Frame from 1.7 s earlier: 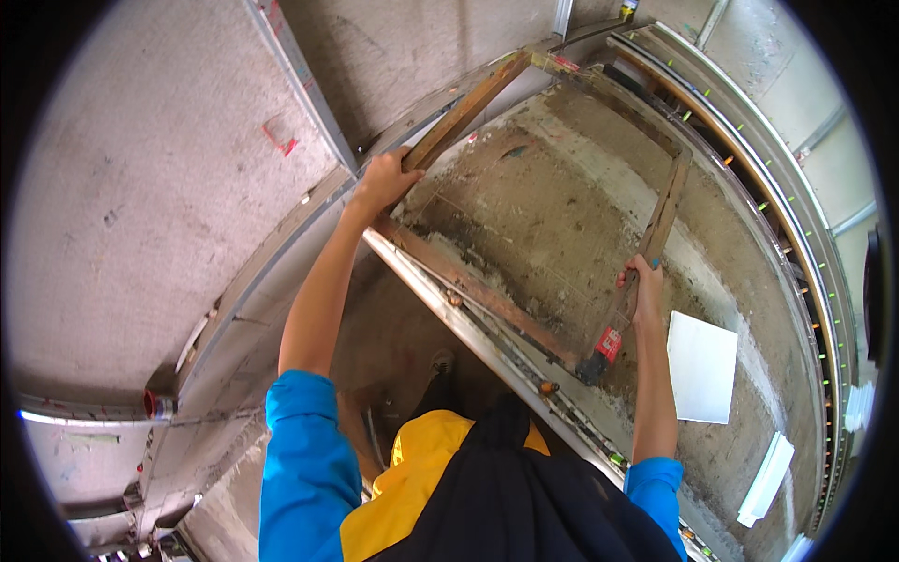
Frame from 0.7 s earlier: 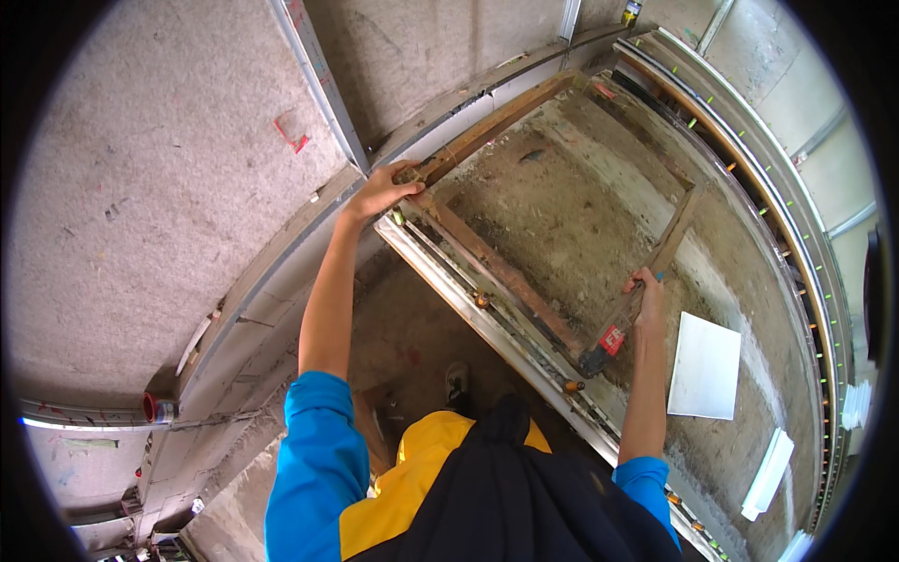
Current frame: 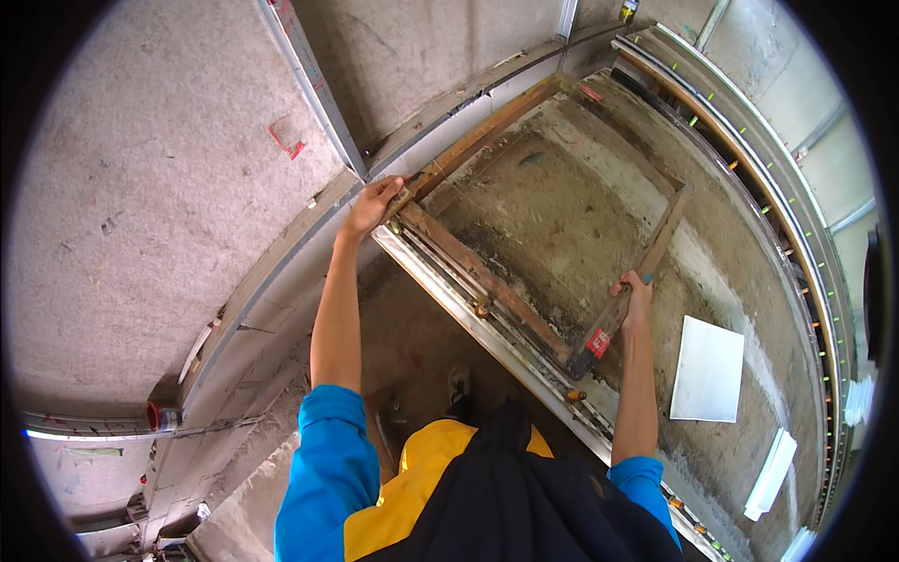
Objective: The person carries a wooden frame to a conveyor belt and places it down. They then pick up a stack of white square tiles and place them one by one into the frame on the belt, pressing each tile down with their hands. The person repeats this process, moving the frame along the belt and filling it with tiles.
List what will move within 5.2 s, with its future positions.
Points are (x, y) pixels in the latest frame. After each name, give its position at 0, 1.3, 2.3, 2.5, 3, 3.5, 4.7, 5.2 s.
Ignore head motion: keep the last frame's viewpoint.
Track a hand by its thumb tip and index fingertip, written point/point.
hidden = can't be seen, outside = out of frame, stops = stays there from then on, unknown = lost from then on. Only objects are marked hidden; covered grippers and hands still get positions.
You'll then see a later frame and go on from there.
white square tile: (708, 370) (708, 370) (708, 370) (708, 370) (708, 370) (708, 370) (703, 371) (753, 322)
left hand: (399, 179)/(407, 180) (411, 202)/(414, 196) (474, 259)/(470, 261) (472, 259)/(469, 259) (377, 213)/(380, 201) (378, 221)/(381, 212) (677, 342)/(664, 323) (710, 288)/(703, 277)
right hand: (624, 272)/(633, 271) (605, 295)/(617, 297) (550, 359)/(572, 345) (548, 358)/(568, 343) (508, 318)/(511, 288) (508, 320)/(512, 293) (715, 401)/(737, 391) (774, 371)/(784, 371)

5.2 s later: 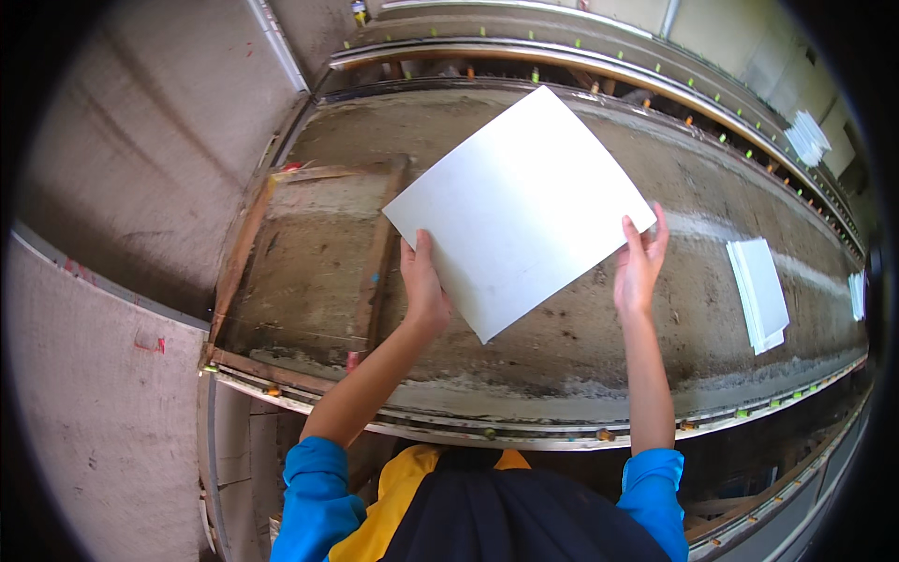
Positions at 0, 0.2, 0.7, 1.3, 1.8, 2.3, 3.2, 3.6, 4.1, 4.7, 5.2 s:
white square tile: (517, 211) (417, 204) (285, 228) (296, 262) (294, 264) stops
left hand: (424, 231)/(428, 222) (340, 244)/(343, 230) (248, 261)/(255, 241) (268, 288)/(269, 262) (270, 292)/(269, 266) (275, 295)/(271, 274) (275, 294)/(274, 272) (273, 295)/(272, 271) (270, 297)/(269, 270) (304, 255)/(292, 229) (310, 252)/(300, 220)
right hand: (617, 225)/(644, 209) (484, 225)/(509, 207) (323, 217)/(359, 189) (324, 251)/(358, 226) (322, 255)/(357, 230) (329, 260)/(359, 233) (326, 261)/(357, 234) (342, 272)/(367, 242) (343, 283)/(362, 253) (319, 261)/(326, 232) (329, 241)/(343, 214)

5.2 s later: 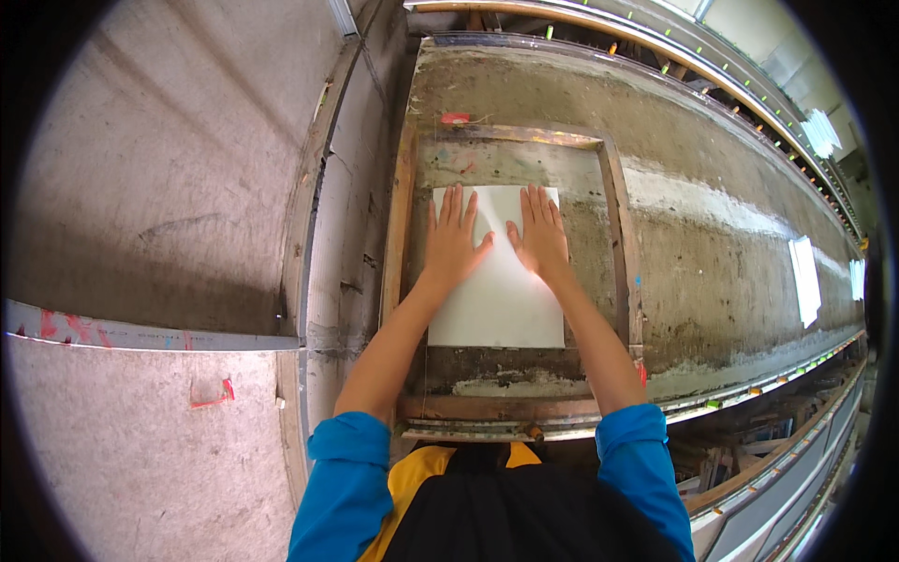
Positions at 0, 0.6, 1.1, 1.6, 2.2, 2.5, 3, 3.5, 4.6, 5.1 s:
rectangular wooden frame: (511, 267) (511, 267) (511, 267) (511, 267) (511, 267) (511, 267) (511, 267) (511, 267) (512, 260) (537, 230)
left hand: (490, 236)/(473, 193) (495, 330)/(483, 271) (493, 341)/(492, 287) (501, 286)/(489, 211) (468, 312)/(458, 223) (448, 348)/(440, 257) (455, 336)/(442, 253) (486, 240)/(448, 198) (405, 274)/(380, 256) (412, 250)/(383, 222)
right hand: (512, 221)/(528, 189) (509, 328)/(528, 280) (501, 353)/(512, 298) (510, 275)/(528, 205) (522, 272)/(546, 208) (538, 339)/(570, 269) (523, 342)/(541, 282) (525, 227)/(542, 194) (615, 282)/(639, 265) (654, 259)/(676, 244)

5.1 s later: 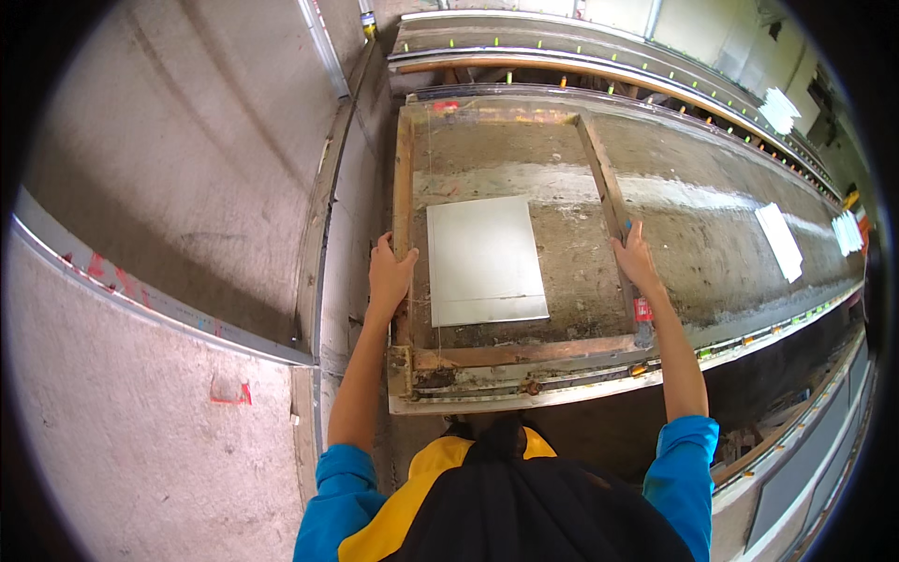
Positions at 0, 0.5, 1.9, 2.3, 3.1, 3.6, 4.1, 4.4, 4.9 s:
rectangular wooden frame: (511, 232) (599, 194) (638, 248) (644, 253) (643, 258) (645, 257) (652, 256) stops
left hand: (412, 253)/(388, 235) (525, 224)/(490, 180) (588, 282)/(563, 250) (591, 283)/(568, 253) (585, 289)/(563, 260) (584, 263)/(565, 227) (589, 266)/(579, 232) (601, 267)/(588, 235) (755, 281)/(760, 269)
right hand: (613, 238)/(631, 223) (681, 204)/(694, 191) (698, 255)/(707, 241) (700, 261)/(710, 245) (695, 266)/(705, 250) (692, 253)/(703, 234) (694, 261)/(706, 236) (696, 264)/(707, 240) (772, 316)/(773, 305)

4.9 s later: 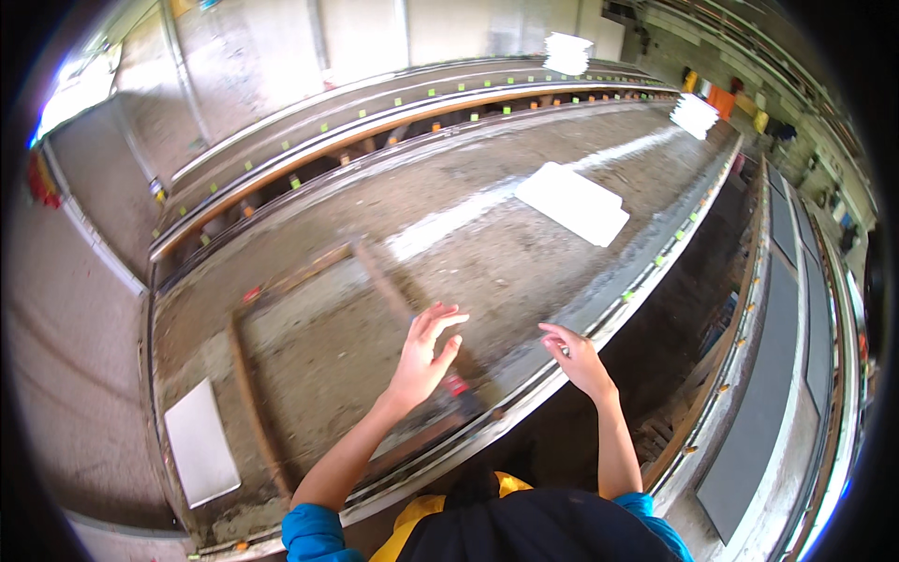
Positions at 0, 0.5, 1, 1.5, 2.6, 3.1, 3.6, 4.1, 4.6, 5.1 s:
white square tile: (572, 201) (572, 201) (571, 202) (561, 204) (561, 190) (477, 307) (368, 378) (304, 350) (315, 354) (318, 367)
left hand: (458, 339)/(461, 317) (561, 236)/(553, 228) (570, 223)/(544, 213) (562, 211)/(533, 217) (561, 208)/(535, 194) (501, 370)/(442, 362) (377, 457)/(334, 441) (278, 410)/(261, 394) (284, 398)/(272, 383) (291, 413)/(276, 393)
right hand: (549, 344)/(546, 325) (655, 261)/(651, 256) (605, 208)/(608, 192) (584, 206)/(585, 187) (582, 175)/(565, 166) (500, 252)/(476, 242) (400, 318)/(382, 301) (343, 310)/(340, 293) (356, 332)/(355, 310) (359, 338)/(360, 317)

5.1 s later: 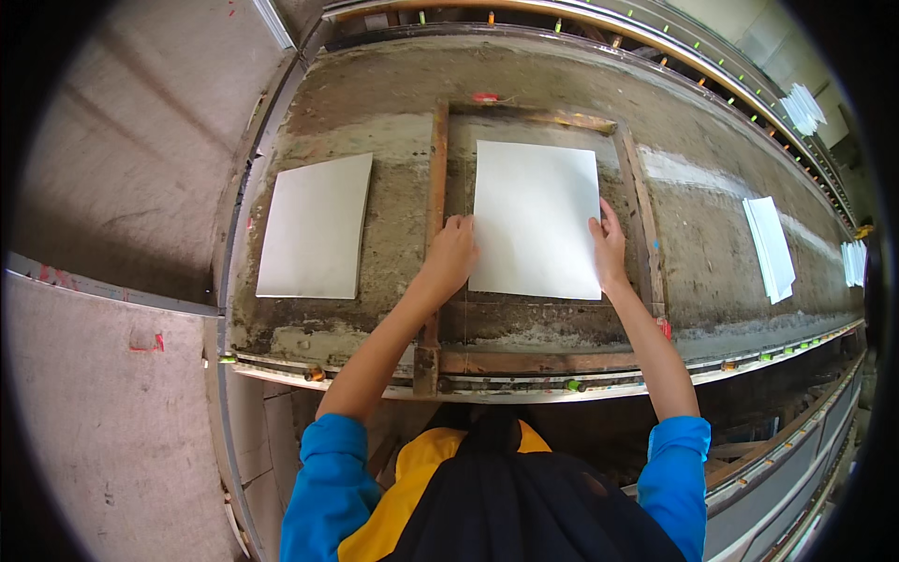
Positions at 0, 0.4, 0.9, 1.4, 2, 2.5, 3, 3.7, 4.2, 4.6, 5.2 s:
white square tile: (535, 219) (525, 228) (530, 228) (528, 232) stops
left hand: (477, 248)/(470, 216) (475, 250)/(463, 214) (477, 250)/(465, 230) (481, 255)/(466, 234) (480, 251)/(464, 229) (476, 253)/(465, 229) (475, 256)/(464, 233) (473, 257)/(463, 233) (494, 235)/(484, 199) (518, 219)/(497, 183) (513, 258)/(483, 196)
right hand: (591, 220)/(598, 201) (582, 228)/(588, 209) (584, 228)/(590, 210) (580, 231)/(590, 212) (570, 229)/(585, 211) (563, 232)/(585, 215) (562, 232)/(583, 213) (567, 241)/(579, 214) (560, 230)/(574, 200) (532, 227)/(542, 198) (542, 240)/(558, 198)

